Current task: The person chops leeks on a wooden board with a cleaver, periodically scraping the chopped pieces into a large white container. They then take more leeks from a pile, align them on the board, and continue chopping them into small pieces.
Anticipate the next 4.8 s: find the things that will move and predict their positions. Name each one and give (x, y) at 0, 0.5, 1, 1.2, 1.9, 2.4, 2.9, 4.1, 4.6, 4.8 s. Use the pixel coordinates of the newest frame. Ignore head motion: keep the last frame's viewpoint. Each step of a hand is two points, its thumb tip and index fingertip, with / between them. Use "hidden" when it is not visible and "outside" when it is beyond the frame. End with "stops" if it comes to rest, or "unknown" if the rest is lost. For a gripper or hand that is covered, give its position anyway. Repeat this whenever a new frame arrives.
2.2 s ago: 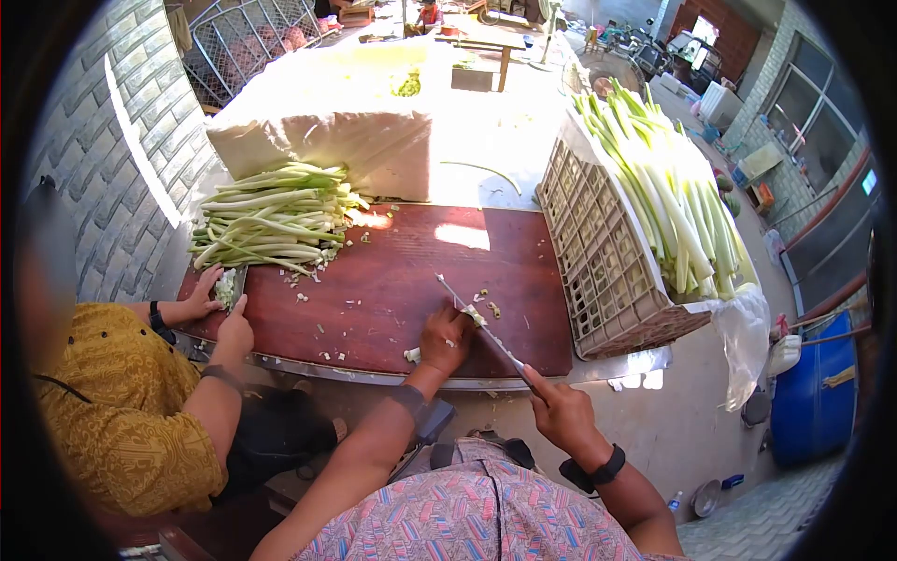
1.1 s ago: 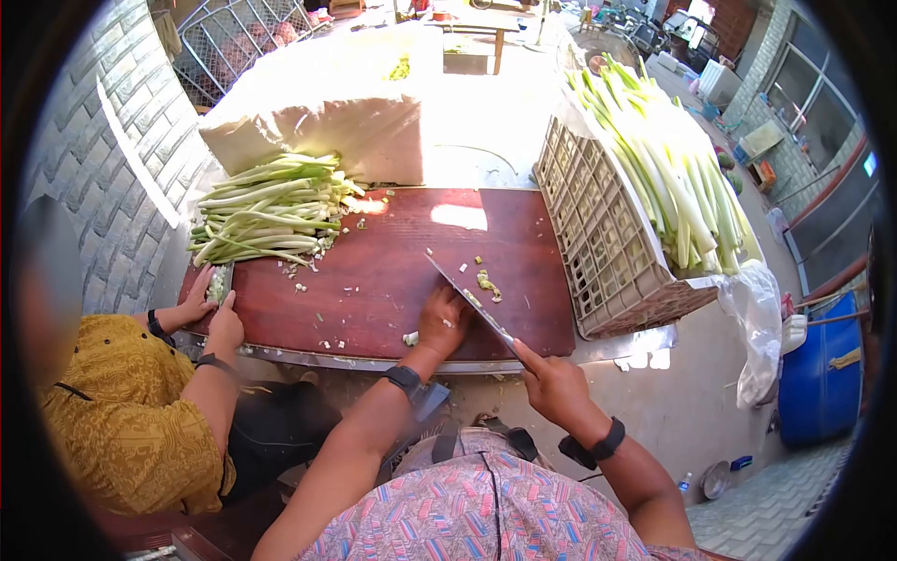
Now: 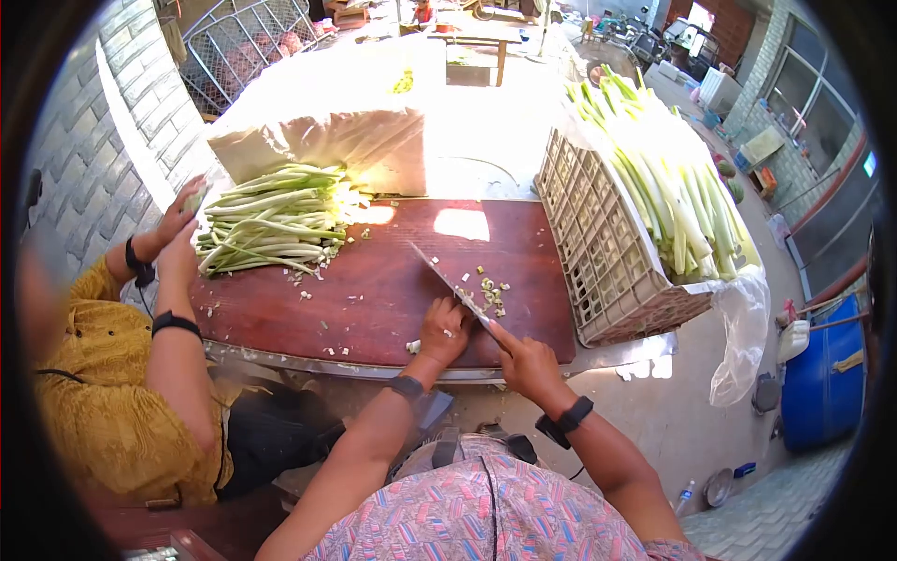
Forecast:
steel cleaver with dark handle: (457, 292) (470, 312) (470, 277) (475, 294) (457, 285) (484, 296) (458, 302) (447, 283) (459, 309) (448, 300)
right hand: (503, 355)/(493, 325) (527, 380)/(517, 349) (505, 344)/(501, 315) (522, 360)/(518, 329) (499, 342)/(490, 315) (529, 366)/(525, 337) (512, 365)/(501, 335) (494, 351)/(485, 321) (514, 377)/(504, 345) (503, 365)/(491, 335)

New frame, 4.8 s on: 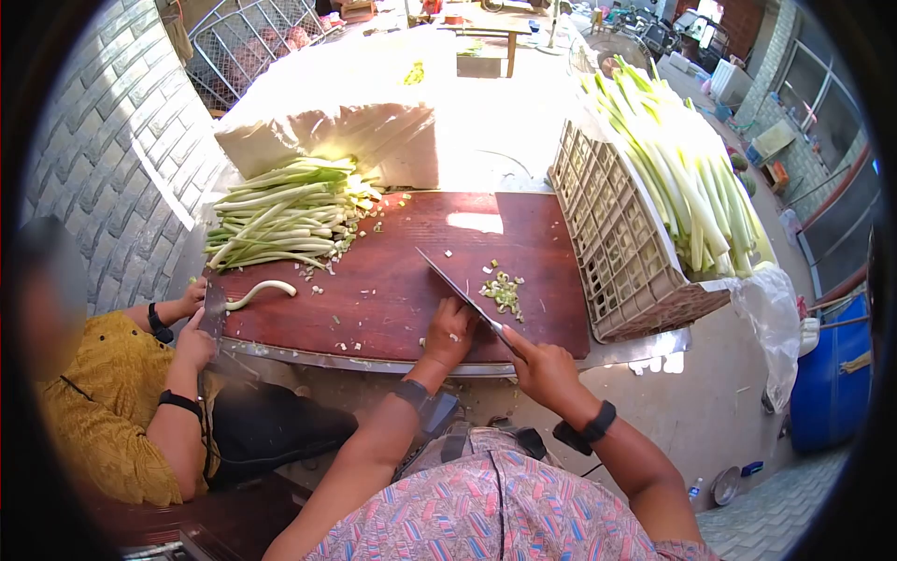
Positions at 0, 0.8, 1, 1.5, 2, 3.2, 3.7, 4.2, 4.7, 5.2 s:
steel cleaver with dark handle: (462, 295) (476, 304) (461, 290) (479, 288) (471, 307) (457, 277) (468, 305) (462, 279) (462, 301) (449, 284)
right hand: (518, 361)/(506, 331) (530, 372)/(521, 340) (510, 353)/(501, 323) (526, 355)/(520, 324) (526, 371)/(513, 339) (504, 344)/(496, 314) (529, 370)/(517, 340) (513, 345)/(507, 312) (513, 352)/(501, 325) (504, 342)/(494, 308)

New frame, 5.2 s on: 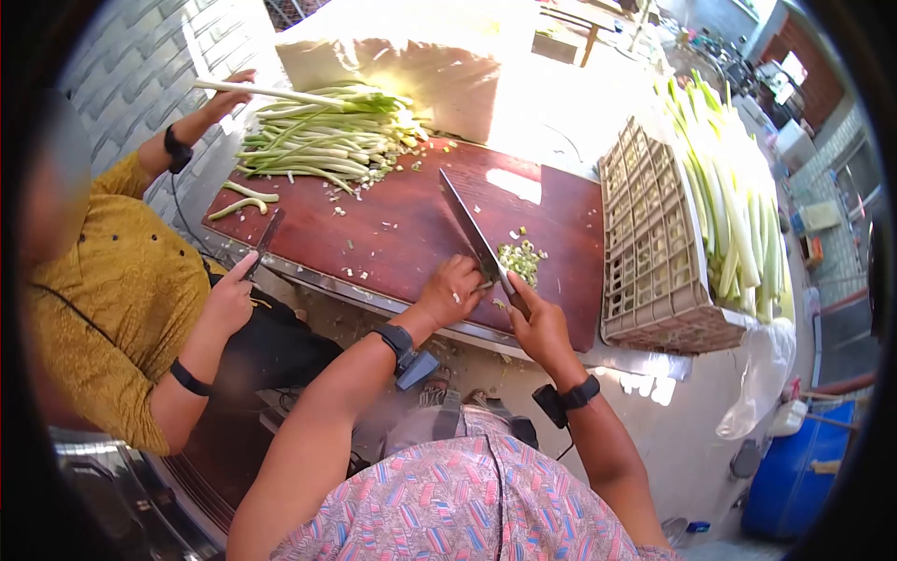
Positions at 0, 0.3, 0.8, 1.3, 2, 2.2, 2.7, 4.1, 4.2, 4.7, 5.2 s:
steel cleaver with dark handle: (474, 236) (472, 237) (483, 271) (472, 249) (481, 267) (467, 244) (480, 268) (469, 252) (477, 257) (477, 277) (478, 250)
right hand: (512, 310)/(512, 272) (513, 315)/(510, 277) (530, 358)/(529, 324) (520, 328)/(517, 295) (532, 348)/(527, 315) (517, 322)/(514, 291) (538, 352)/(534, 318) (521, 327)/(520, 295) (529, 333)/(529, 302) (535, 359)/(529, 324) (524, 330)/(524, 298)

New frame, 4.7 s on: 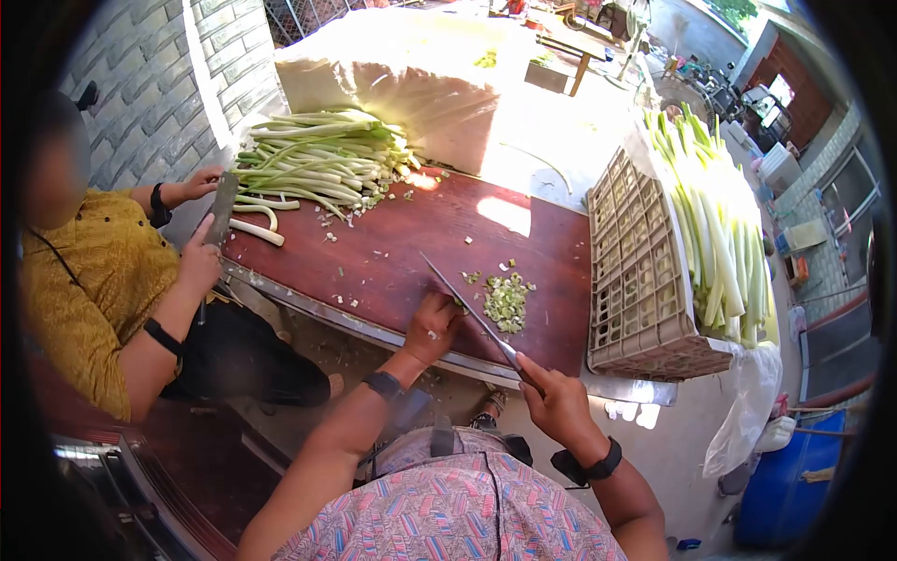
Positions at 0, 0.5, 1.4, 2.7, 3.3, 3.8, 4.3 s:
steel cleaver with dark handle: (468, 309) (469, 282) (466, 276) (468, 306) (444, 278) (461, 308) (440, 282)
right hand: (524, 388)/(518, 355) (513, 360)/(513, 330) (511, 355)/(512, 324) (526, 388)/(524, 357) (497, 355)/(494, 325) (521, 391)/(517, 360) (497, 359)/(493, 330)

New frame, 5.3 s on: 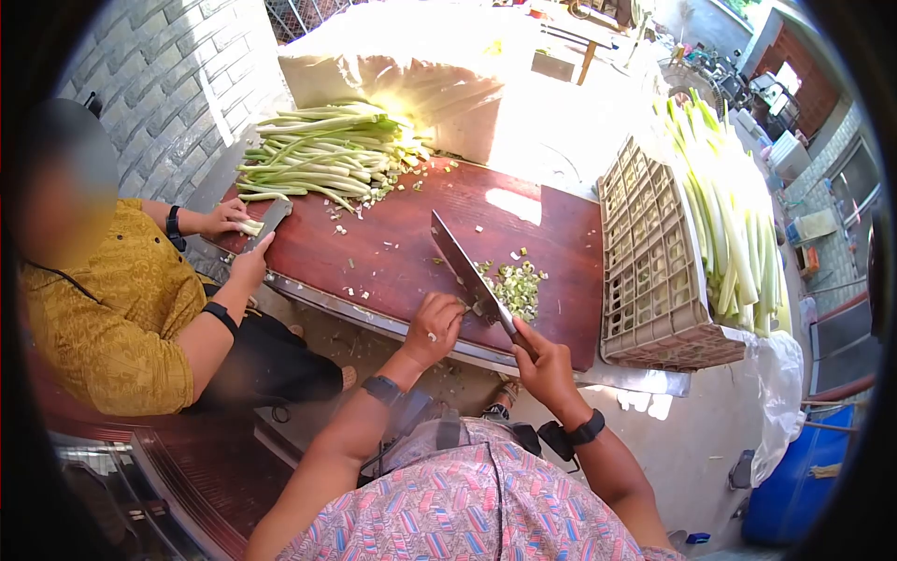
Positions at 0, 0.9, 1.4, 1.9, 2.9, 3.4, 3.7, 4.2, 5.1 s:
steel cleaver with dark handle: (468, 273) (471, 300) (454, 275) (468, 300) (463, 297) (464, 290) (457, 291) (466, 296) (459, 274)
right hand: (517, 350)/(517, 320) (529, 380)/(525, 349) (509, 349)/(506, 320) (525, 377)/(520, 345) (516, 368)/(510, 338) (520, 367)/(518, 336) (512, 361)/(506, 329) (523, 371)/(521, 340) (511, 349)/(510, 321)

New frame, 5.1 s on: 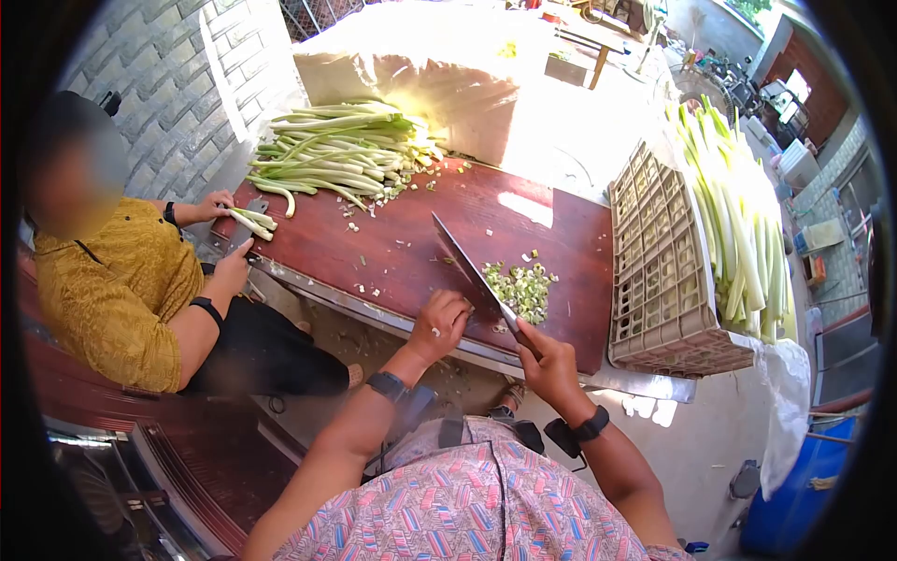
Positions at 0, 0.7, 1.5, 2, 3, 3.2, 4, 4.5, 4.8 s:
steel cleaver with dark handle: (471, 273) (476, 308) (474, 306) (470, 273) (469, 290) (470, 305) (468, 274) (470, 304) (453, 280)
right hand: (520, 350)/(520, 322) (540, 389)/(536, 360) (533, 390)/(530, 359) (519, 355)/(519, 325) (523, 370)/(524, 338) (533, 388)/(530, 358) (519, 357)/(521, 327) (532, 387)/(528, 356) (507, 357)/(506, 327)

